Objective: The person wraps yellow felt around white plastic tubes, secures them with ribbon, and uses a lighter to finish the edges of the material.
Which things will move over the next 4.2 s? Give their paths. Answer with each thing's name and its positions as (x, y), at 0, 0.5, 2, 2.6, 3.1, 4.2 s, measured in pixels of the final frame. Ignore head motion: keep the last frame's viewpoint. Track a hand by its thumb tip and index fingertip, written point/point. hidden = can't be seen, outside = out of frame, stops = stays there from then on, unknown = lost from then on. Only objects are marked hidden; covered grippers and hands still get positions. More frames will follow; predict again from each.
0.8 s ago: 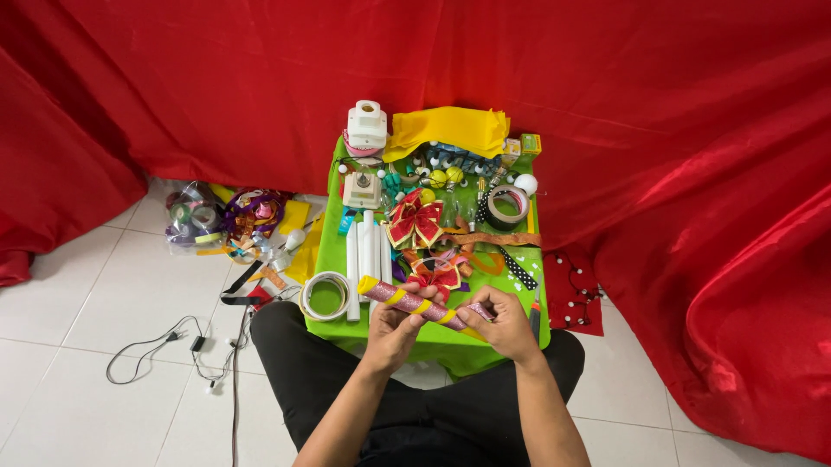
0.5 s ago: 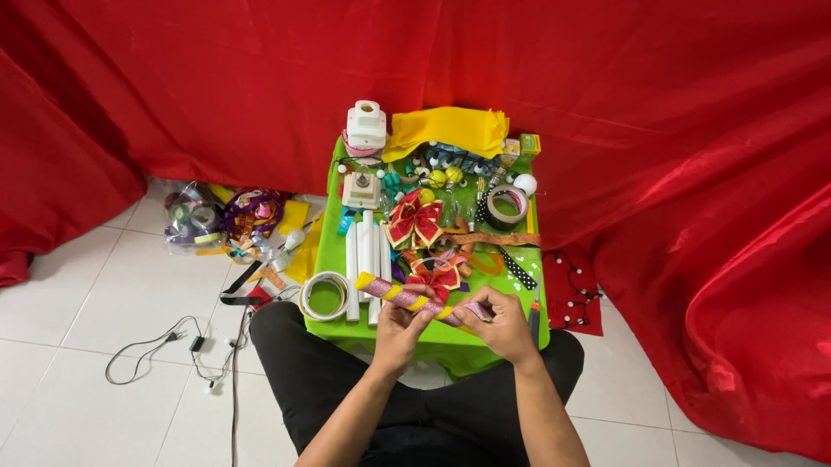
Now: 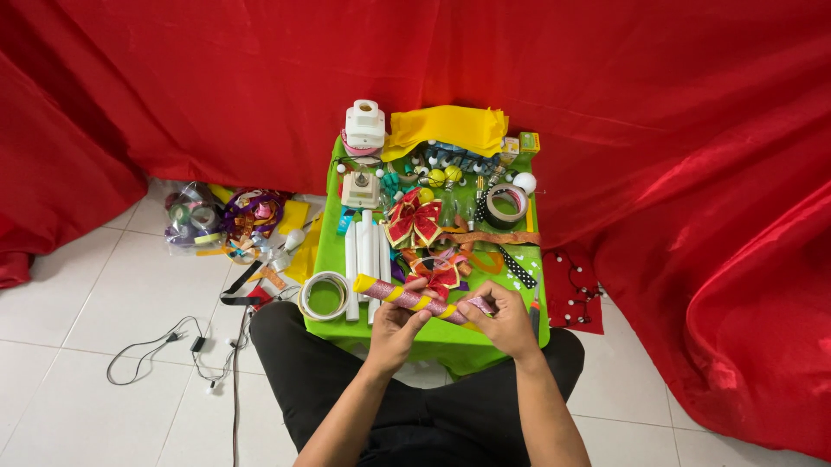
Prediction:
pink glitter tube with yellow felt spiral: (415, 302) (414, 304) (401, 306) stops
left hand: (433, 314)/(426, 281) (427, 319)/(419, 286) (446, 316)/(423, 299) (442, 323)/(422, 293) (439, 320)/(424, 294) (448, 325)/(430, 294)
right hand: (460, 306)/(471, 312) (465, 306)/(476, 309) (473, 313)/(467, 304) (466, 326)/(473, 312) (458, 331)/(470, 316) (461, 337)/(467, 315)

